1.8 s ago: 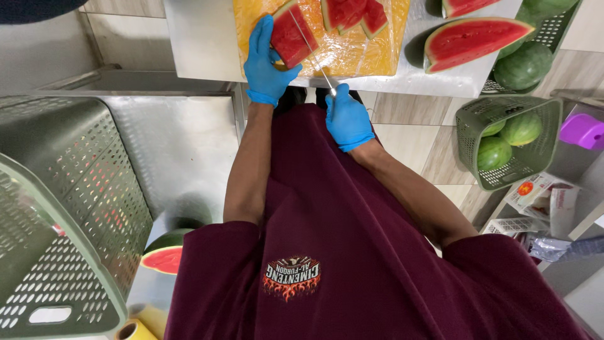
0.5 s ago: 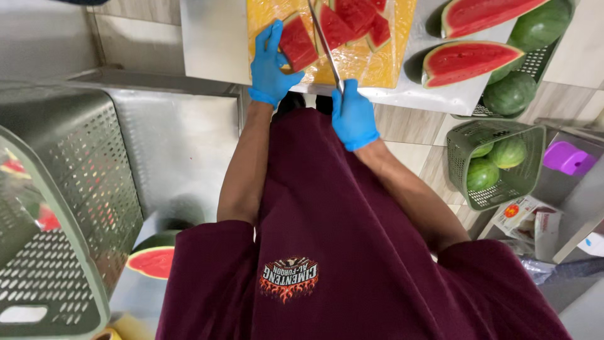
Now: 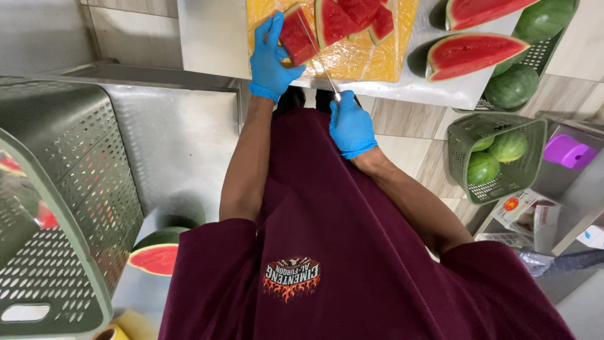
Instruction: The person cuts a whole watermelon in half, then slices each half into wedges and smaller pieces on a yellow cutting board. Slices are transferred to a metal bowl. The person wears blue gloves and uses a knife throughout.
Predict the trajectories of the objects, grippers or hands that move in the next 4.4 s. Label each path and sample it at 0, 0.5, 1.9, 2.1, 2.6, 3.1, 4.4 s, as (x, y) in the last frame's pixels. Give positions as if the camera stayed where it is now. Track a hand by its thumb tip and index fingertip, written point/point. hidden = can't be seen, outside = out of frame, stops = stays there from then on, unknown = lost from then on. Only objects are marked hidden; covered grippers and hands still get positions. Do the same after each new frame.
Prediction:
red-handled knife: (322, 62) (319, 62) (306, 27) (309, 27) (330, 71) (324, 66) (308, 43)
bunch of watermelon slices: (298, 36) (298, 37) (287, 31) (289, 33) (297, 35) stops
left hand: (307, 66)/(279, 11) (307, 67)/(279, 13) (299, 60)/outside (301, 62)/(275, 6) (312, 57)/(285, 6) (308, 60)/(288, 10) (308, 57)/(278, 9)
right hand: (333, 104)/(343, 101) (331, 102)/(340, 100) (308, 54)/(319, 51) (316, 53)/(326, 51) (325, 74)/(333, 66) (330, 104)/(342, 102) (311, 67)/(322, 62)

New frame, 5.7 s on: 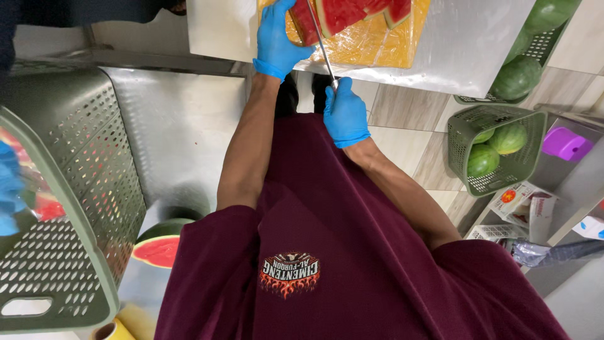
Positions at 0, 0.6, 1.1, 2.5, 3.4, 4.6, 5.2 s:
red-handled knife: (323, 49) (317, 44) (314, 42) (458, 19) stops
bunch of watermelon slices: (306, 21) (305, 22) (307, 21) outside outside (336, 4) outside
left hand: (322, 41)/outside (324, 42)/outside (321, 45)/outside (331, 35)/outside outside outside outside
right hand: (328, 89)/(339, 88) (318, 69)/(329, 65) (316, 65)/(328, 62) (418, 21)/outside outside outside outside

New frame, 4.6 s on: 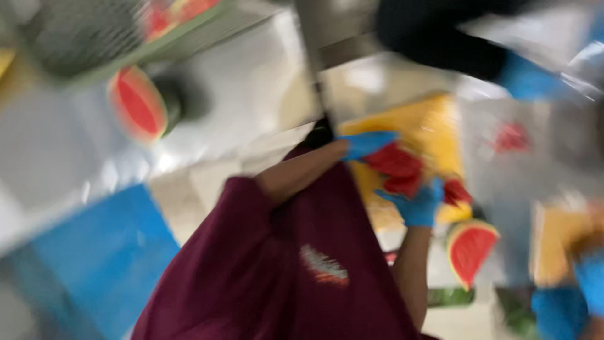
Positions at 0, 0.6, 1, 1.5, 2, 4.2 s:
bunch of watermelon slices: (396, 167) (423, 159) outside outside hidden hidden
left hand: (395, 132)/(400, 144) (424, 108)/(417, 121) outside outside outside (187, 155)/(177, 157)
right hand: (435, 177)/(410, 159) (477, 195)/(456, 165) outside outside outside unknown

